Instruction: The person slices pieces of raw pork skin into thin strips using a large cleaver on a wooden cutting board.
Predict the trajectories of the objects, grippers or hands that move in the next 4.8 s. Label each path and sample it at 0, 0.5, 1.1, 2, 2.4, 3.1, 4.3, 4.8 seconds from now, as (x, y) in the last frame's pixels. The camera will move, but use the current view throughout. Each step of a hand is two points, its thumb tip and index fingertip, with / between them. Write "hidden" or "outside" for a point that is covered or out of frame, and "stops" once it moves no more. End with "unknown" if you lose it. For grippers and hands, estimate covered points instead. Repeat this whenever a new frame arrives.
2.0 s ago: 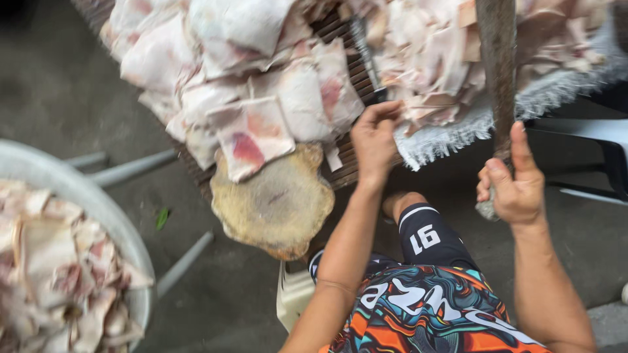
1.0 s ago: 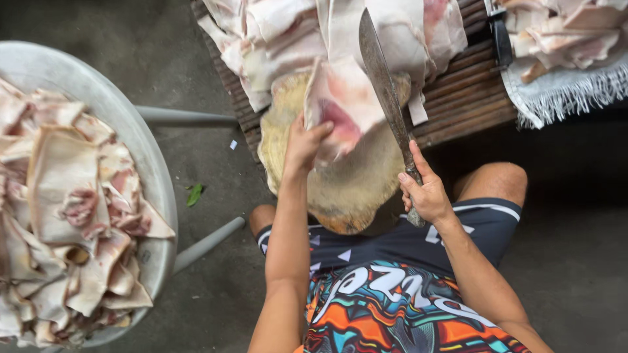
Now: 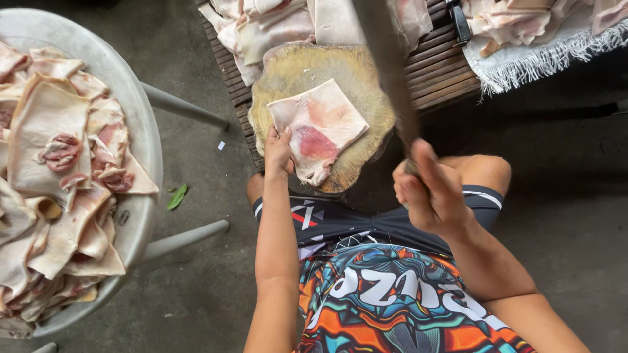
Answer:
long steel cleaver: (392, 74) (347, 114) (354, 101) (330, 123) (338, 123) (348, 122) (357, 150) (374, 135)
pork skin piece with red patch: (316, 127) (318, 133) (309, 141) (312, 140) (312, 141) (310, 137) (320, 128) (321, 128)
left hand: (290, 125)/(287, 113) (289, 127)/(283, 117) (285, 139)/(280, 128) (293, 135)/(288, 125) (292, 137)/(286, 126) (299, 136)/(285, 128) (337, 151)/(337, 148) (352, 146)/(350, 144)
right hand: (406, 181)/(423, 149) (376, 171)/(373, 145) (386, 188)/(389, 162) (364, 181)/(358, 154) (368, 185)/(365, 164) (379, 170)/(383, 143) (396, 224)/(397, 193) (409, 222)/(411, 191)

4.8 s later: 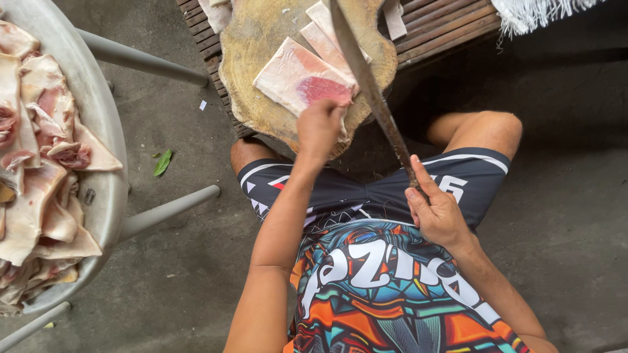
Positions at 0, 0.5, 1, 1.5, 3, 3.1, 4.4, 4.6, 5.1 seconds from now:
long steel cleaver: (371, 90) (345, 123) (347, 125) (361, 133) (284, 138) (287, 136) (348, 83) (346, 89) (319, 76)
pork skin piece with red patch: (306, 83) (296, 84) (296, 85) (304, 88) (297, 93) (297, 93) (299, 96) (287, 108) (300, 97)
left hand: (345, 104)/(343, 101) (324, 110)/(327, 113) (306, 110)/(309, 109) (301, 122)/(308, 125) (233, 144)/(225, 142) (234, 141)/(222, 133) (294, 123)/(286, 107) (259, 135)/(252, 124) (267, 104)/(273, 88)
right hand: (409, 193)/(413, 157) (398, 207)/(394, 173) (400, 200)/(394, 167) (422, 216)/(414, 183) (344, 192)/(334, 163) (343, 192)/(334, 162) (375, 134)/(374, 110) (373, 148)/(376, 115) (361, 147)/(356, 118)

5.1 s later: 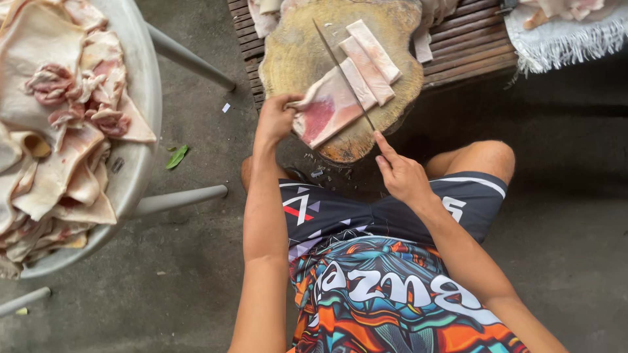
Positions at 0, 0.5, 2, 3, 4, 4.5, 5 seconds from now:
long steel cleaver: (350, 88) (443, 61) (341, 98) (323, 95) (338, 99) (412, 83) (340, 107)
pork skin piece with red patch: (329, 106) (327, 105) (325, 108) (336, 112) (337, 108) (329, 116) (329, 119)
left hand: (296, 110)/(303, 96) (285, 114)/(286, 108) (290, 109)/(290, 105) (307, 103)/(307, 98) (308, 104)/(307, 99) (287, 119)/(289, 113) (332, 116)/(321, 114)
right hand: (379, 158)/(379, 130) (416, 160)/(439, 132) (375, 159)/(372, 132) (378, 156)/(370, 128) (377, 164)/(372, 136) (394, 181)/(411, 153) (368, 161)/(367, 134)

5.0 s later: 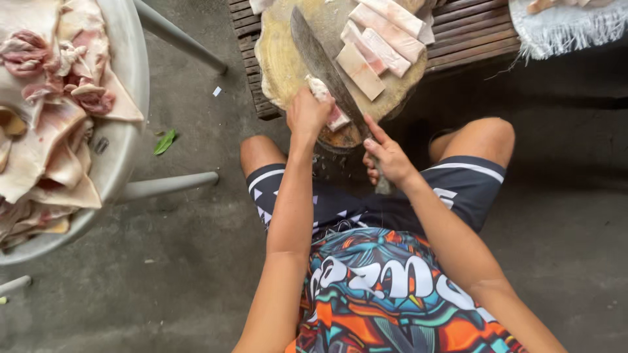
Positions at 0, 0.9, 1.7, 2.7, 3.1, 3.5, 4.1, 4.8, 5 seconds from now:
long steel cleaver: (339, 90) (323, 87) (477, 41) (424, 30) (443, 37) (451, 20) outside outside outside
pork skin piece with red patch: (327, 103) (337, 91) hidden hidden hidden hidden hidden hidden hidden
bunch of pinkish pork skin strips: (380, 44) (380, 44) (391, 33) (371, 1) (382, 28) outside hidden hidden hidden
left hand: (330, 100)/(319, 98) (315, 120)/(311, 116) (366, 93)/(410, 24) (362, 81)/(361, 70) (383, 110)/(375, 91) (382, 53)/(371, 49) outside outside outside
right hand: (366, 147)/(365, 120) (357, 167)/(359, 135) (446, 126)/(474, 98) (421, 119)/(438, 88) (446, 126)/(462, 96) (480, 110)/(493, 76) outside (477, 58)/(496, 30) (472, 73)/(491, 45)

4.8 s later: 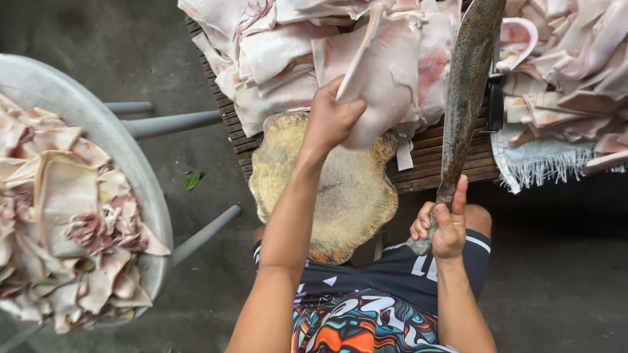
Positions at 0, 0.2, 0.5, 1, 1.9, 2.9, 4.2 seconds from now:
long steel cleaver: (461, 113) (455, 128) (396, 147) (433, 184) (419, 190) (359, 184) (379, 183)
square white pork skin piece: (378, 78) (361, 153) (332, 180) (325, 186) (325, 186) (325, 186) (330, 165)
left hand: (359, 107)/(361, 90) (321, 174)/(328, 156) (289, 178)/(288, 168) (380, 219)/(383, 207) (343, 197)/(347, 201) (322, 171)/(315, 166) (321, 176)/(293, 170)
right hand: (442, 209)/(465, 179) (438, 219)/(460, 190) (406, 230)/(419, 201) (423, 243)/(444, 220) (411, 246)/(430, 221) (373, 236)/(381, 206) (387, 237)/(398, 209)

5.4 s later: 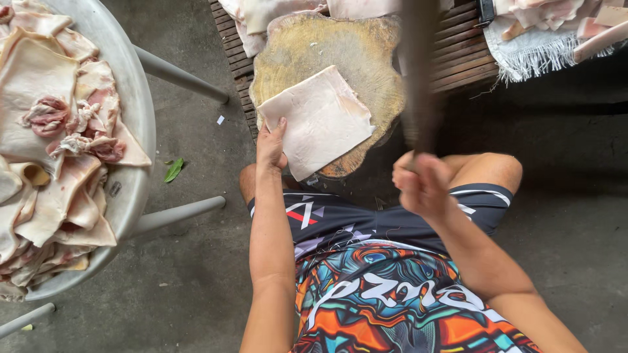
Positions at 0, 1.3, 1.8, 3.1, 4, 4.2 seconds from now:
long steel cleaver: (420, 74) (342, 104) (354, 83) (350, 101) (334, 109) (347, 104)
square white pork skin piece: (316, 122) (316, 122) (311, 125) (285, 117) (304, 124) (302, 126)
left hand: (286, 117)/(282, 105) (293, 111)/(288, 99) (291, 114)/(285, 101) (274, 130)/(263, 120) (283, 136)/(278, 129) (285, 135)/(282, 128)
right hand: (400, 172)/(415, 152) (374, 166)/(371, 140) (381, 167)/(383, 138) (381, 153)/(379, 127) (373, 174)/(365, 149) (382, 167)/(379, 139)

